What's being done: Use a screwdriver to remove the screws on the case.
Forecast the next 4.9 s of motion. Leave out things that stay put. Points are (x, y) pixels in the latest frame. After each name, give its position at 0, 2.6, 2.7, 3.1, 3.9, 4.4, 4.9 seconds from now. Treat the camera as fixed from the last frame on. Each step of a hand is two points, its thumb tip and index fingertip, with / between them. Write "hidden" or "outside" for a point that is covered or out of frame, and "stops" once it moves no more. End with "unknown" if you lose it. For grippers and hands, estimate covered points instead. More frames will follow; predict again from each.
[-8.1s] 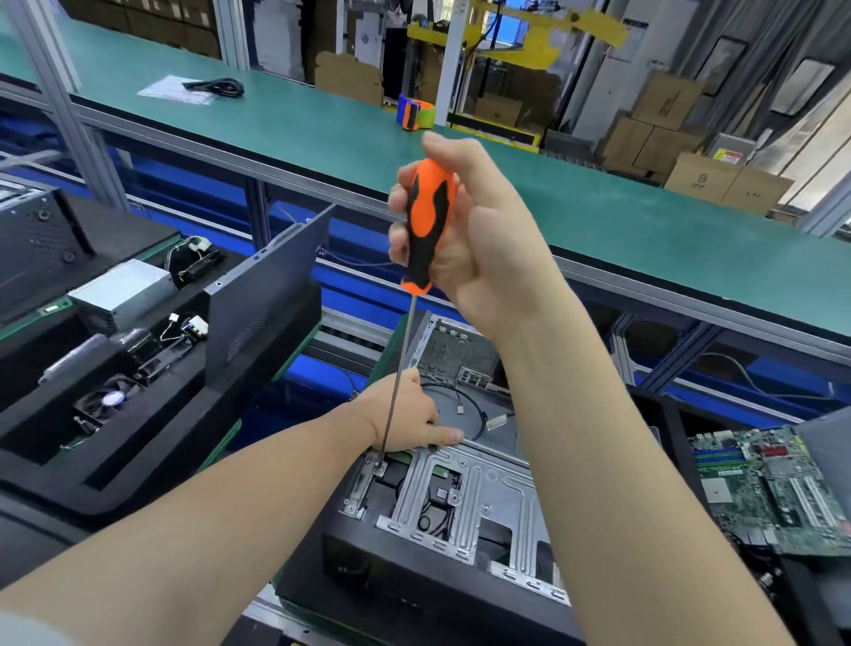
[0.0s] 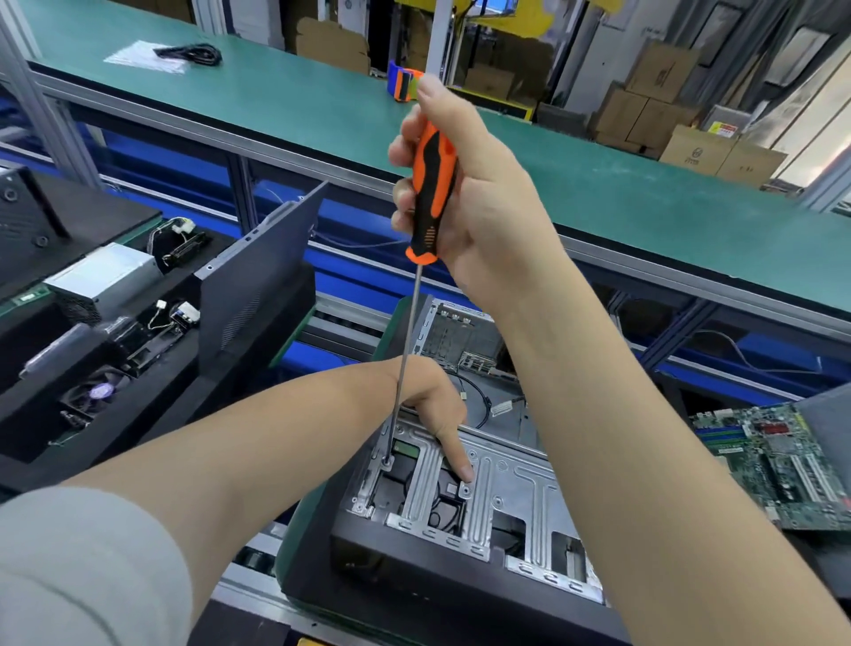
orange and black screwdriver: (425, 233) hidden (443, 244) (445, 241) (459, 245) (555, 249) (802, 325)

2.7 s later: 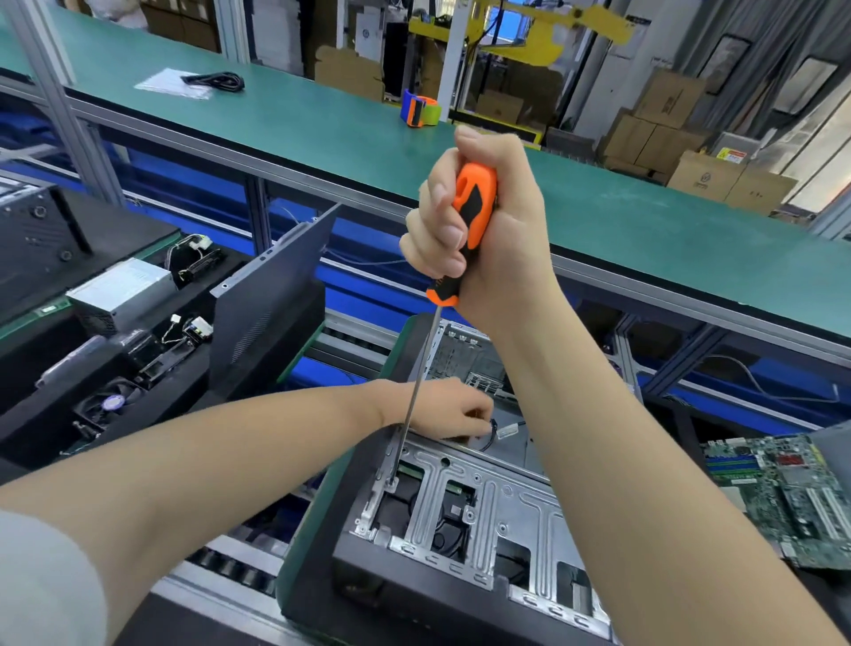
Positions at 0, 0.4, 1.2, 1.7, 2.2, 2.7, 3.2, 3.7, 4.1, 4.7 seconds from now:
orange and black screwdriver: (452, 273) (453, 276) (469, 280) (582, 287) outside outside outside outside outside (551, 398)
left hand: (485, 417)/(476, 421) (395, 455)/(418, 458) (406, 472)/(395, 467) (471, 465)/(470, 459) (668, 472)/(653, 484) (763, 584)/(749, 593) outside (759, 582)/(744, 591) (658, 451)/(661, 465) (521, 440)/(503, 462)
right hand: (442, 155)/(438, 215) (446, 140)/(448, 200) (462, 148)/(458, 208) (552, 152)/(564, 214) (820, 258)/outside outside outside outside (745, 357)/(786, 399) (507, 389)/(541, 404)

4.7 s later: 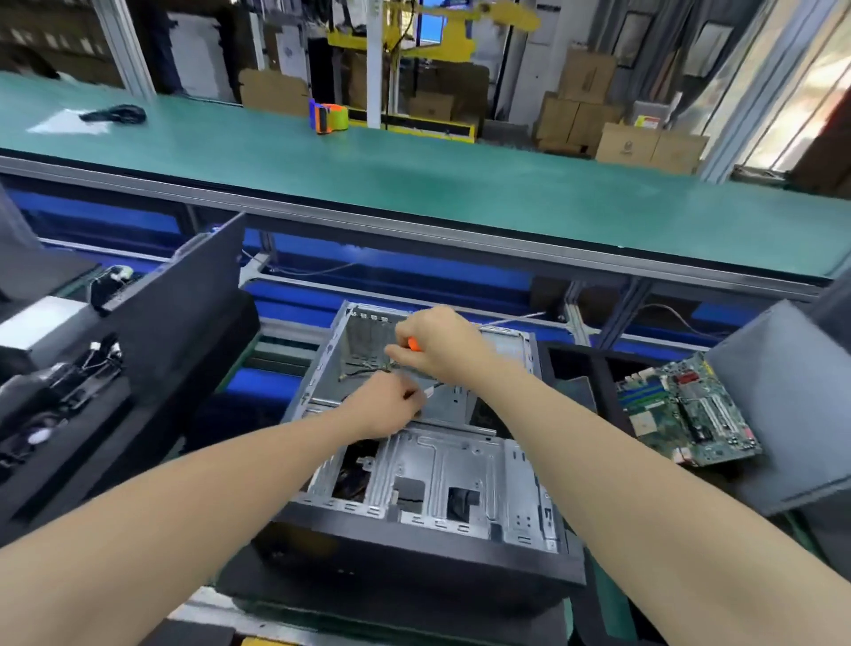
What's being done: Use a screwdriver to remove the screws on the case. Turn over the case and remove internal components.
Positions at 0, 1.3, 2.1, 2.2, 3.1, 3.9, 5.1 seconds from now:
orange and black screwdriver: (418, 344) (550, 414) (464, 416) (452, 413) (560, 542) (546, 535) (546, 535)
open computer case: (425, 440) (425, 440) (425, 440) (425, 440) (425, 440) (425, 440) (380, 382)
left hand: (418, 393)/(403, 414) (564, 389)/(565, 386) (497, 376)/(500, 380) (471, 376)/(476, 382) (583, 455)/(570, 487) (571, 391)/(586, 390) (396, 358)/(371, 367)
right hand: (388, 346)/(420, 354) (553, 374)/(550, 375) (491, 364)/(488, 373) (471, 367)/(471, 374) (553, 483)/(553, 487) (564, 430)/(559, 432) (473, 407)/(474, 363)

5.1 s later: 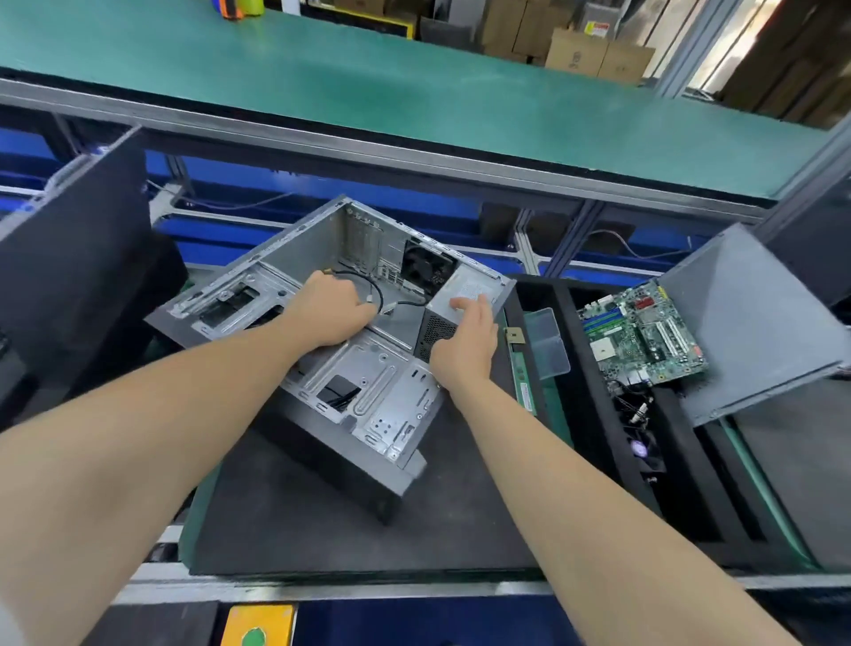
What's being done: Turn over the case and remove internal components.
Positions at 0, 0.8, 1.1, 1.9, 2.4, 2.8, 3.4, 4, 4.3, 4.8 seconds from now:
open computer case: (348, 333) (348, 323) (346, 316) (335, 328) (315, 339) (326, 336) (358, 354) (371, 383) (369, 388) (352, 371)
small green circuit board module: hidden hidden hidden (341, 264) (341, 264) (341, 264) (341, 264) (341, 264) (341, 264) (439, 355)
left hand: (363, 304)/(336, 316) (349, 328)/(289, 284) (344, 334)/(292, 285) (302, 322)/(315, 257) (286, 320)/(295, 301) (282, 314)/(233, 285) (302, 306)/(285, 287) (338, 311)/(338, 291) (364, 322)/(378, 317) (432, 342)/(424, 349)
right hand: (453, 352)/(450, 305) (414, 285)/(440, 253) (412, 253)/(423, 243) (443, 299)/(474, 283) (426, 317)/(463, 255) (385, 275)/(395, 240) (453, 289)/(455, 273) (487, 370)/(496, 370) (474, 357)/(483, 320) (446, 328)/(429, 341)

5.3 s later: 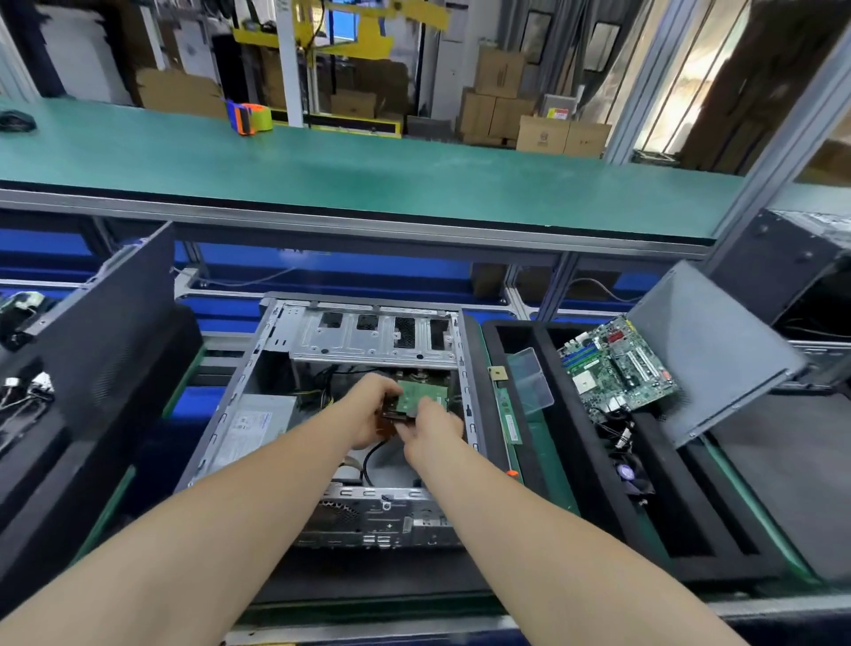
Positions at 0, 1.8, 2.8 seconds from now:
small green circuit board module: (416, 400) (607, 398) (574, 411)
left hand: (403, 398)/(404, 401) (559, 408)/(556, 410) (542, 421)/(551, 416)
right hand: (415, 406)/(428, 406) (590, 385)/(608, 386) (568, 445)/(564, 393)

